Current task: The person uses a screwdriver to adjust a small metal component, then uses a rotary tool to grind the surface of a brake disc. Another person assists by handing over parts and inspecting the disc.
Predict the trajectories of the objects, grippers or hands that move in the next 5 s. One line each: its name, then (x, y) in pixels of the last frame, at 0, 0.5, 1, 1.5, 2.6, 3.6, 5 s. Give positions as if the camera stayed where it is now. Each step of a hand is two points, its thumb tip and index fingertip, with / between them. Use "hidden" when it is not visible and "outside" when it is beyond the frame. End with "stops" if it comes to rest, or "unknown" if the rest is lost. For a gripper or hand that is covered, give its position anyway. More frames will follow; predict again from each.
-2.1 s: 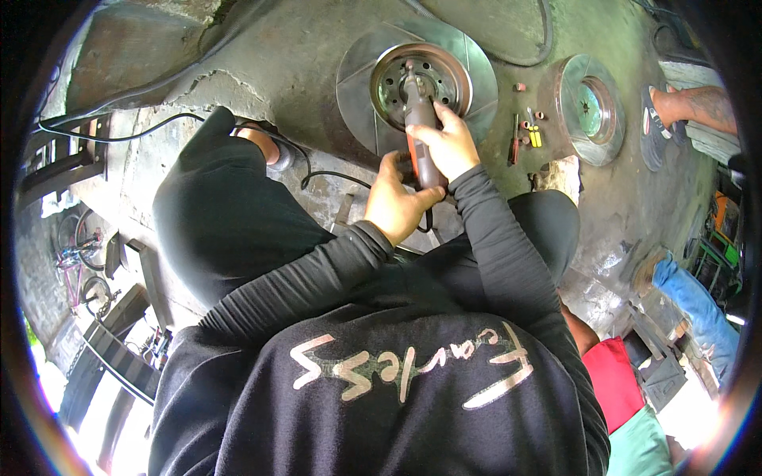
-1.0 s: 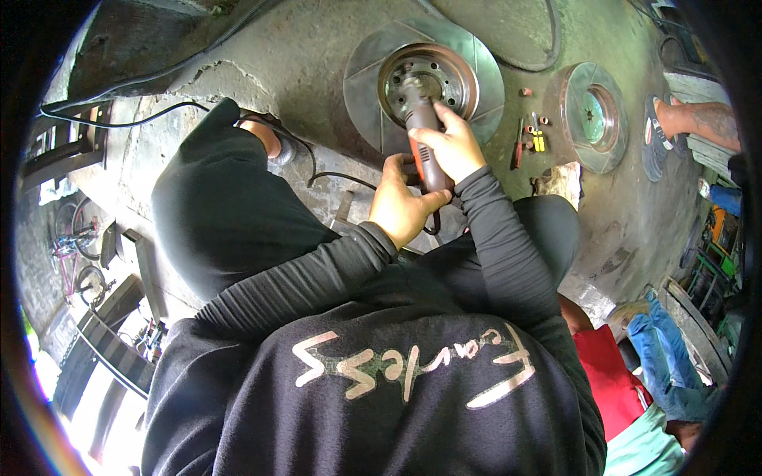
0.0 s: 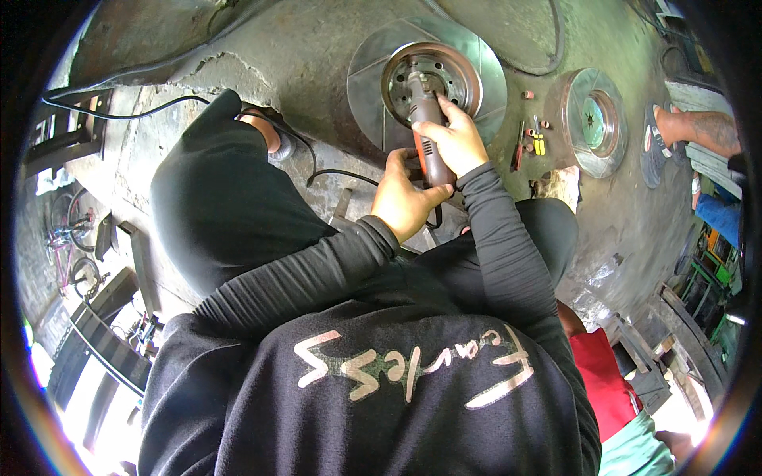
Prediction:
black and orange rotary grinder: (429, 129) (441, 127) (448, 129) (452, 125) (459, 133) (461, 127) (464, 130)
left hand: (450, 190)/(411, 155) (464, 184)/(432, 152) (471, 179)/(454, 156) (488, 170)/(468, 154) (491, 180)/(476, 163) (494, 184)/(478, 166) (489, 182)/(471, 170)
right hand: (413, 127)/(433, 98) (427, 130)/(438, 97) (435, 135)/(438, 98) (443, 129)/(443, 91) (453, 138)/(449, 99) stops

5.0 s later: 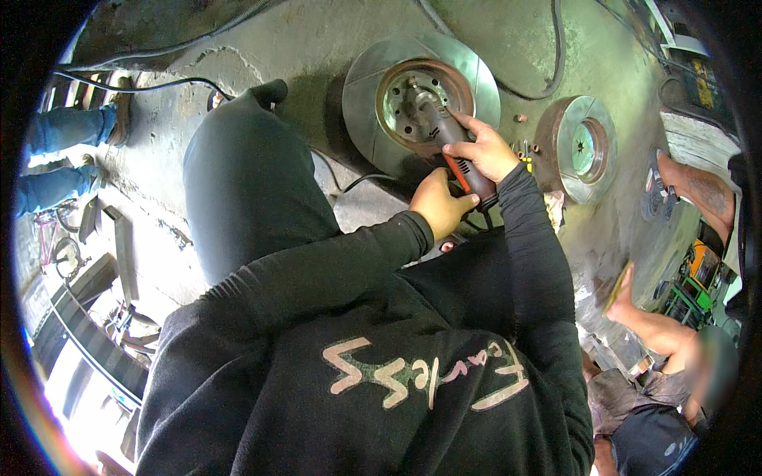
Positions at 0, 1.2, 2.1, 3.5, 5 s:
black and orange rotary grinder: (455, 148) (450, 144) (450, 152) (446, 142) (417, 163)
left hand: (475, 201)/(458, 188) (477, 199)/(459, 180) (475, 205)/(459, 187) (468, 193)/(453, 178) (431, 222)/(426, 196)
right hand: (444, 152)/(446, 117) (443, 154)/(442, 115) (446, 156)/(446, 117) (437, 147)/(440, 107) (408, 176)/(440, 136)

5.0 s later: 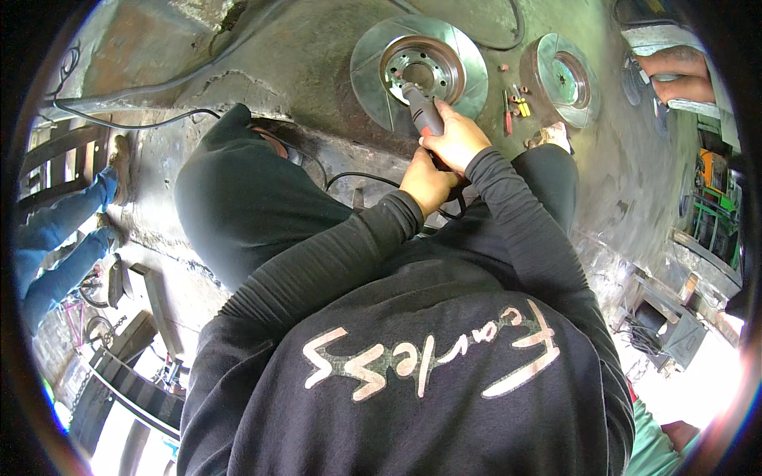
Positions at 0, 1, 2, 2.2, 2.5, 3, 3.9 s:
black and orange rotary grinder: (430, 125) (434, 122) (442, 118) (443, 117) (433, 121) stops
left hand: (458, 172)/(446, 153) (462, 170)/(452, 153) (472, 171)/(458, 149) (474, 174)/(456, 151) (462, 166)/(449, 151) (460, 157)/(446, 146) (466, 164)/(455, 151)
right hand: (425, 138)/(442, 99) (432, 136)/(443, 93) (437, 131)/(451, 90) (439, 133)/(454, 90) (430, 134)/(441, 91) stops

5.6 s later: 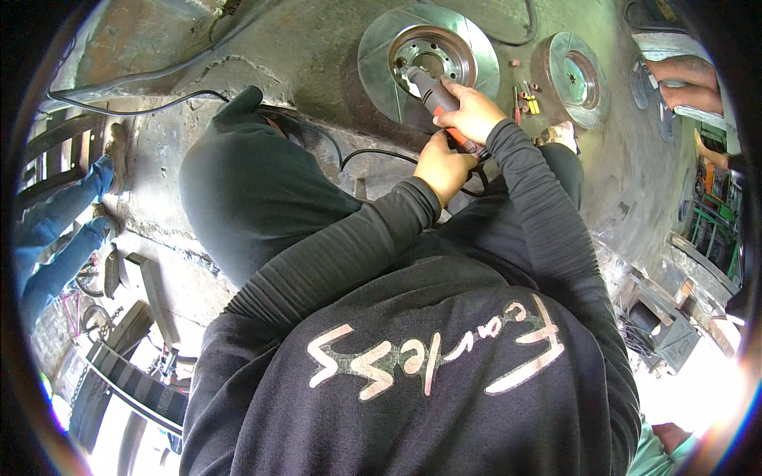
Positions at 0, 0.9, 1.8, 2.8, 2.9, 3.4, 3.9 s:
black and orange rotary grinder: (443, 108) (444, 108) (443, 102) (449, 97) (459, 93) (471, 110) (397, 124)
left hand: (470, 159)/(464, 141) (473, 156)/(469, 137) (477, 146)/(473, 130) (472, 136)/(469, 127) (468, 126)/(462, 122) (476, 130)/(469, 104) (411, 122)/(414, 97)
right hand: (437, 123)/(445, 78) (441, 120)/(446, 75) (440, 112)/(446, 68) (444, 113)/(453, 71) (454, 115)/(468, 75) (463, 141)/(500, 73) (416, 175)/(420, 99)

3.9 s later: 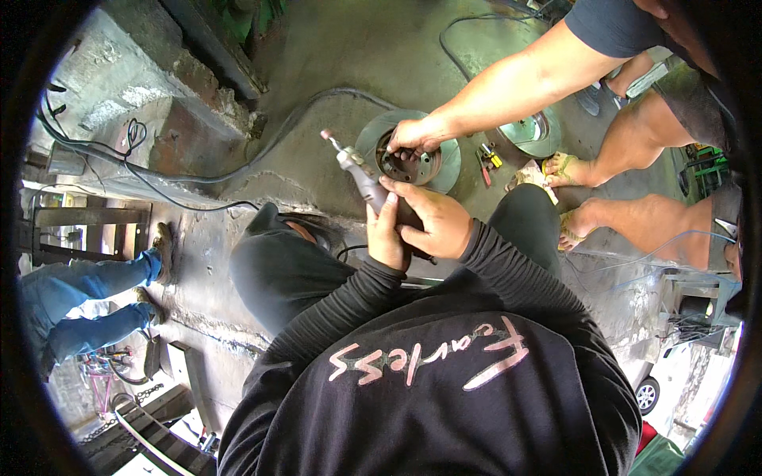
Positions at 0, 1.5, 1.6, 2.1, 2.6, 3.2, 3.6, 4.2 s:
black and orange rotary grinder: (381, 200) (366, 212) (365, 213) (408, 200) (437, 156) (433, 148) stops
left hand: (390, 197)/(391, 183) (365, 203)/(365, 198) (368, 204)/(363, 196) (427, 216)/(430, 212) (461, 253)/(452, 237) (464, 254)/(458, 237) (463, 256)/(454, 238) (450, 288)/(441, 274)
right hand: (401, 230)/(387, 178) (413, 245)/(407, 224) (409, 247)/(405, 217) (430, 219)/(417, 185) (464, 165)/(440, 145) (453, 153)/(428, 139) (445, 152)/(424, 128) (417, 264)/(416, 265)

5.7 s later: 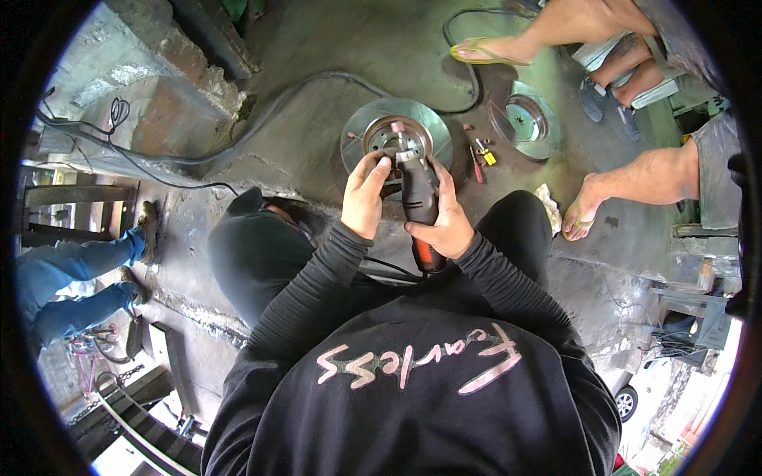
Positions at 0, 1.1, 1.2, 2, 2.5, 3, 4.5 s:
black and orange rotary grinder: (418, 196) (403, 219) (403, 219) (367, 198) (444, 163) (463, 159) (393, 237)
left hand: (382, 160)/(390, 153) (370, 157)/(383, 151) (362, 156)/(375, 154) (321, 146)/(335, 145) (396, 89)/(405, 91) (421, 104)/(430, 102) (345, 195)/(344, 176)
right hand: (409, 223)/(431, 159) (397, 246)/(413, 178) (396, 246)/(414, 175) (369, 220)/(360, 199) (435, 211)/(425, 201) (471, 209)/(466, 200) (396, 265)/(395, 185)

